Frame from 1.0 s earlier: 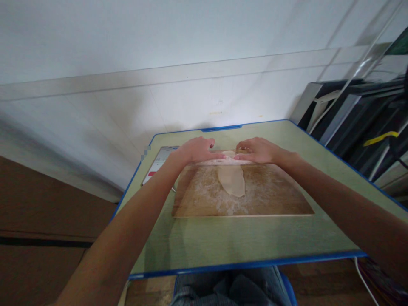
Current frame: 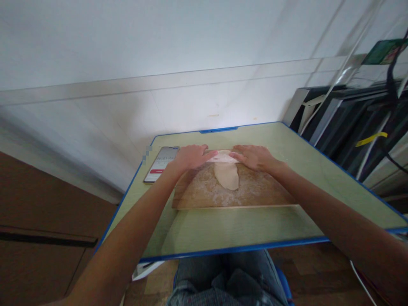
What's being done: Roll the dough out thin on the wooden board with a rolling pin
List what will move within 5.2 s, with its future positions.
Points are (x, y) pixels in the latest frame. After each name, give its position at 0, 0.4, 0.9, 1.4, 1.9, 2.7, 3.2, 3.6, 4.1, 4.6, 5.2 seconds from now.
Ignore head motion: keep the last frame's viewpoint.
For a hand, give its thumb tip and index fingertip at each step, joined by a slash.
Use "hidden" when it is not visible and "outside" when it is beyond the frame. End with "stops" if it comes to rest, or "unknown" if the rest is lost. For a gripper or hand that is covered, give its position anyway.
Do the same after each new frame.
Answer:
wooden rolling pin: (222, 157) (223, 158) (223, 156) (222, 154) (222, 152) (223, 151) stops
left hand: (217, 153)/(206, 154) (215, 151)/(204, 156) (213, 146)/(202, 151) (209, 140)/(200, 147) (207, 136)/(199, 145) (205, 137)/(200, 144) (205, 134)/(201, 144) stops
right hand: (229, 153)/(233, 152) (229, 153)/(236, 150) (230, 145)/(238, 148) (230, 138)/(239, 145) (230, 134)/(240, 144) (229, 131)/(240, 143) (229, 131)/(239, 142) (230, 130)/(238, 141) stops

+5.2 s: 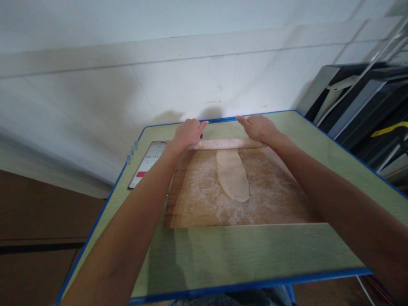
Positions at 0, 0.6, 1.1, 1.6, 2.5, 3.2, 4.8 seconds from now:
wooden rolling pin: (228, 144) (227, 143) (227, 143) (227, 143) (227, 144) (227, 145) (226, 111)
left hand: (206, 123)/(200, 135) (207, 122)/(200, 137) (208, 121)/(201, 137) (207, 121)/(201, 137) (208, 122)/(201, 137) (208, 124)/(202, 136) (204, 156)/(205, 155)
right hand: (236, 117)/(243, 131) (236, 117)/(243, 131) (235, 116)/(244, 131) (236, 115)/(244, 130) (234, 116)/(242, 131) (234, 119)/(241, 134) (242, 116)/(246, 139)

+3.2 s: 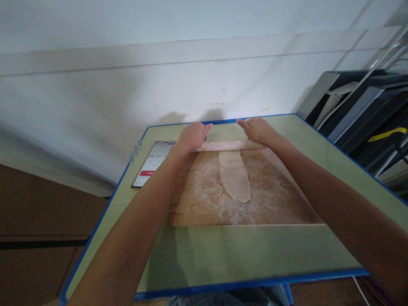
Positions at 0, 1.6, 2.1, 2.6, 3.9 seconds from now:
wooden rolling pin: (229, 146) (229, 113) (270, 113) (274, 114) (274, 117)
flat oval piece of dough: (234, 175) (234, 175) (233, 172) (234, 169) (238, 183)
left hand: (211, 125)/(204, 137) (207, 157)/(208, 156) (224, 146)/(224, 149) (235, 146)/(230, 147) (235, 197)/(245, 194)
right hand: (236, 121)/(242, 136) (245, 119)/(248, 141) (282, 113)/(264, 140) (284, 114)/(267, 138) (286, 113)/(267, 140)

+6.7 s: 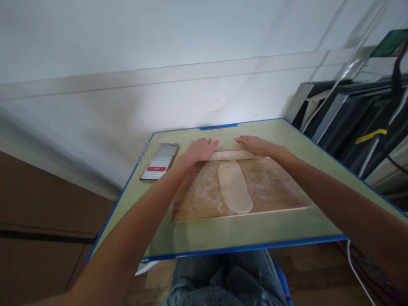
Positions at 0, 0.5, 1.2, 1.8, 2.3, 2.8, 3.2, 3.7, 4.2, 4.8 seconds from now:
left hand: (218, 143)/(213, 148) (221, 154)/(213, 156) (216, 145)/(212, 153) (222, 167)/(215, 165) (219, 153)/(211, 153) (218, 147)/(212, 152) (218, 153)/(214, 157) (212, 138)/(208, 147) (217, 158)/(212, 159) (214, 141)/(207, 151)
right hand: (235, 140)/(233, 144) (243, 149)/(242, 151) (236, 142)/(238, 146) (245, 153)/(248, 160) (231, 146)/(230, 147) (233, 147)/(232, 149) (238, 152)/(237, 150) (232, 142)/(235, 139) (240, 154)/(238, 157) (237, 145)/(235, 147)

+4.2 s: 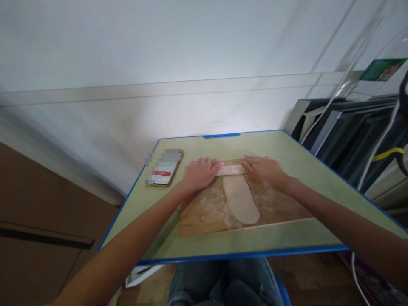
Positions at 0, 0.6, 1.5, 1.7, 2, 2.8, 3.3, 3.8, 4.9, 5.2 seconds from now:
floured wooden board: (239, 194) (240, 197) (239, 197) (239, 198) (238, 198) (241, 199) (240, 202) (239, 196) (241, 202) (241, 205)
left hand: (221, 165)/(215, 166) (217, 149)/(211, 158) (221, 160)/(216, 163) (219, 152)/(214, 159) (217, 146)/(211, 154) (222, 165)/(215, 166) (220, 153)/(215, 158) (221, 172)/(216, 167) (218, 161)/(214, 162) (217, 153)/(212, 160)
right hand: (242, 162)/(240, 165) (239, 153)/(238, 155) (243, 160)/(241, 159) (241, 154)/(237, 151) (240, 153)/(237, 150) (244, 163)/(242, 166) (239, 155)/(238, 157) (243, 169)/(246, 168) (234, 164)/(233, 158) (233, 156)/(231, 154)

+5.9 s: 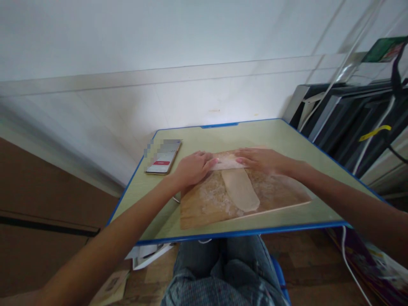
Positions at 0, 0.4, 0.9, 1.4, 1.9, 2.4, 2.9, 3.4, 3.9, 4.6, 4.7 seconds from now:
wooden rolling pin: (227, 162) (229, 167) (225, 160) (227, 159) (230, 166) (224, 159) (225, 156) (231, 166) (227, 158) stops
floured wooden board: (237, 184) (236, 185) (237, 189) (235, 186) (236, 184) (236, 192) (235, 189) (237, 188) (238, 195) stops
left hand: (217, 160)/(213, 161) (220, 165)/(214, 160) (216, 148)/(211, 157) (216, 153)/(211, 156) (222, 167)/(214, 155) (213, 149)/(211, 154) (213, 142)/(211, 150) (219, 166)/(211, 160) (217, 149)/(211, 156) (213, 138)/(207, 149) unknown
right hand: (236, 159)/(231, 157) (239, 164)/(234, 155) (232, 148)/(232, 147) (236, 148)/(235, 151) (241, 165)/(237, 157) (228, 145)/(227, 148) (233, 145)/(231, 145) (243, 162)/(238, 161) (236, 146)/(233, 149) (234, 141)/(233, 144) (235, 143)/(235, 149)

